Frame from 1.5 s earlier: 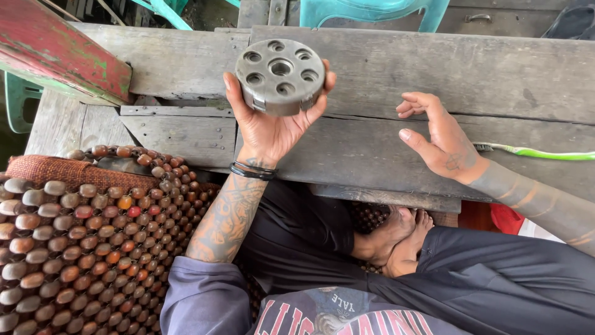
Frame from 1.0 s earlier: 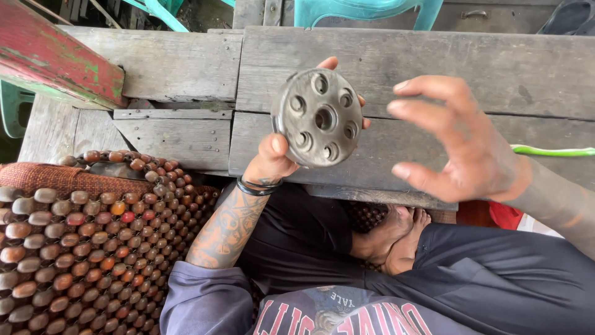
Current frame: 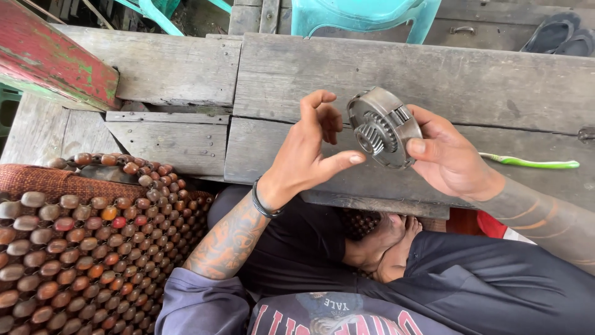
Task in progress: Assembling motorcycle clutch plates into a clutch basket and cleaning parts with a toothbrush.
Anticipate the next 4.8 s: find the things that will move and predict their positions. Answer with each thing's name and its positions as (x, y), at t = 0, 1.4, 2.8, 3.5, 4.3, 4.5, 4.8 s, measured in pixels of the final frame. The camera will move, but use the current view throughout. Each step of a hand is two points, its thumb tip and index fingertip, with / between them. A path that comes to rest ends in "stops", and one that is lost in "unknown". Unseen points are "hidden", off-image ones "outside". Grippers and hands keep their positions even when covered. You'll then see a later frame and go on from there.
round metal clutch assembly with gear: (384, 128) (381, 156) (390, 159) (392, 161) (372, 174) (366, 168) (364, 174)
left hand: (363, 158)/(331, 96) (368, 158)/(375, 150) (371, 172)/(376, 142) (372, 177)/(371, 139) (363, 152)/(379, 157) (364, 156)/(381, 158) (357, 153)/(375, 153)
right hand: (413, 146)/(386, 121) (374, 162)/(369, 174) (376, 186)/(399, 121) (383, 196)/(401, 125) (371, 201)/(384, 144) (362, 218)/(372, 135) (371, 217)/(371, 134)

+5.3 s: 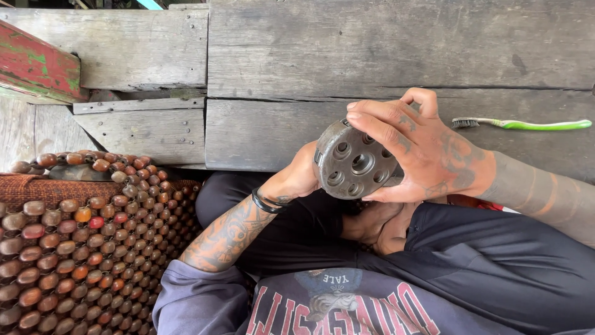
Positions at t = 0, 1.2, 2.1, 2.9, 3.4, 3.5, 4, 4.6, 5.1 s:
round metal clutch assembly with gear: (357, 160) (363, 129) (360, 131) (378, 122) (370, 138) (368, 140) (337, 123) (288, 97) (333, 119)
green and white toothbrush: (522, 125) (522, 125) (522, 125) (522, 125) (522, 125) (522, 125) (522, 125) (522, 125) (539, 103)
left hand: (342, 134)/(363, 128) (353, 143)/(355, 115) (341, 128)/(329, 115) (379, 189)/(349, 86) (374, 199)/(347, 88) (372, 201)/(347, 88) (352, 173)/(300, 78) (292, 151)/(238, 51) (352, 166)/(293, 83)
right hand: (360, 187)/(351, 118) (366, 175)/(379, 76) (347, 179)/(380, 71) (380, 171)/(370, 58) (381, 180)/(357, 78) (377, 186)/(361, 73) (423, 144)/(425, 21) (524, 164)/(522, 128) (594, 66)/outside

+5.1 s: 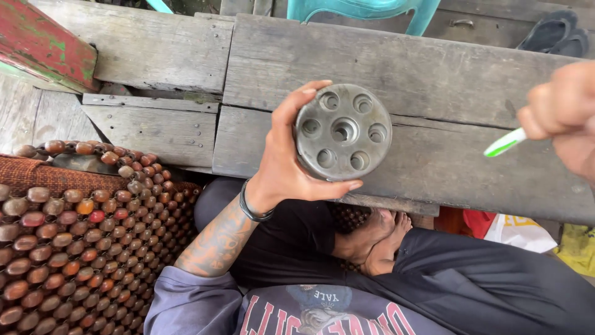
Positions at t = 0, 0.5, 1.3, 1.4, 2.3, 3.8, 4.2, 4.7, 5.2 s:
round metal clutch assembly with gear: (343, 131) (348, 136) (359, 151) (360, 152) (359, 155) (343, 133) (340, 130) (362, 173) (329, 133)
green and white toothbrush: (525, 133) (475, 133) (479, 63) (472, 66) (490, 52) (511, 65) (383, 118) (405, 151) (364, 151)
left hand: (356, 178)/(311, 94) (360, 183)/(320, 100) (365, 201)/(328, 107) (364, 203)/(328, 106) (365, 204)/(330, 112) (349, 171)/(306, 81) (307, 125)/(306, 77) (340, 210)/(375, 133) (331, 178)/(322, 80)
right hand: (571, 106)/(588, 121) (509, 173)/(575, 153) (416, 80)/(455, 101) (397, 82)/(454, 95) (543, 32)/(585, 71) (499, 69)/(511, 58) (360, 149)/(346, 106) (390, 179)/(360, 149) (340, 174)/(351, 110)

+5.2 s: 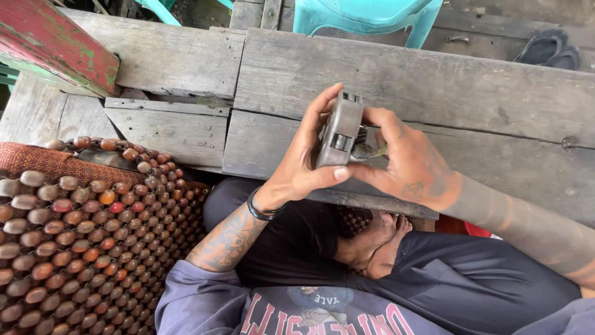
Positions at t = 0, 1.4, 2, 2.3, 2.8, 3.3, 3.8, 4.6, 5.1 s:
round metal clutch assembly with gear: (342, 135) (361, 152) (363, 153) (361, 151) (365, 153) (366, 155) (361, 152) (365, 157) (363, 157)
green and white toothbrush: (374, 153) (411, 171) (414, 164) (413, 164) (418, 154) (418, 164) (424, 153) (425, 154) (424, 161)
left hand: (344, 174)/(338, 88) (363, 207)/(360, 105) (367, 206)/(359, 107) (368, 202)/(356, 105) (370, 205)/(360, 108) (372, 208)/(360, 110) (369, 202)/(352, 106) (370, 210)/(356, 110) (370, 209)/(357, 110)
right hand: (350, 174)/(363, 116) (379, 185)/(390, 151) (381, 177)/(387, 142) (385, 169)/(388, 154) (391, 155)/(382, 163) (389, 170)/(388, 149) (401, 134)/(390, 167) (385, 189)/(374, 150) (385, 190)/(376, 151)

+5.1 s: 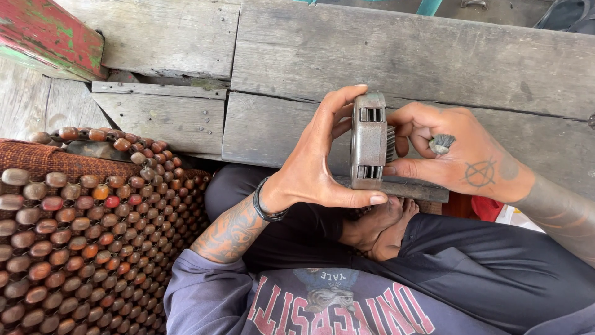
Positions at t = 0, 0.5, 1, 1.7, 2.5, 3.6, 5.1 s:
round metal clutch assembly with gear: (370, 141) (370, 143) (364, 149) (367, 152) (370, 153) stops
green and white toothbrush: (438, 144) (432, 158) (441, 165) (441, 160) (446, 167) (447, 165) (440, 164)
left hand: (378, 199)/(364, 89) (376, 199)/(362, 90) (362, 209)/(369, 95) (364, 213)/(373, 98) (367, 212)/(370, 100) (371, 211)/(370, 100) (372, 216)/(373, 104)
right hand: (394, 176)/(385, 134) (400, 167)/(393, 127) (398, 163)/(388, 141) (386, 178)/(390, 144) (393, 176)/(402, 149) (397, 166)/(404, 151) (392, 168)/(398, 154)

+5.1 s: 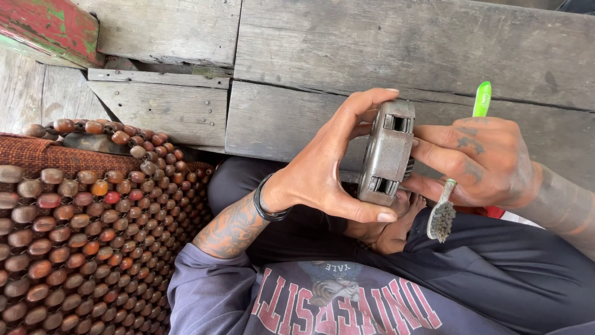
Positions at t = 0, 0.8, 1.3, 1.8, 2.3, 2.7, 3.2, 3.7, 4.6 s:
green and white toothbrush: (461, 160) (459, 161) (462, 159) (466, 161) (465, 163) (460, 159) (464, 166) (458, 157) (447, 165)
left hand: (385, 216)/(392, 94) (383, 213)/(389, 91) (385, 215)/(391, 94) (381, 213)/(389, 92) (382, 212)/(388, 91) (385, 212)/(390, 92) (385, 211)/(387, 92) (388, 206)/(388, 92) (391, 205)/(386, 92)

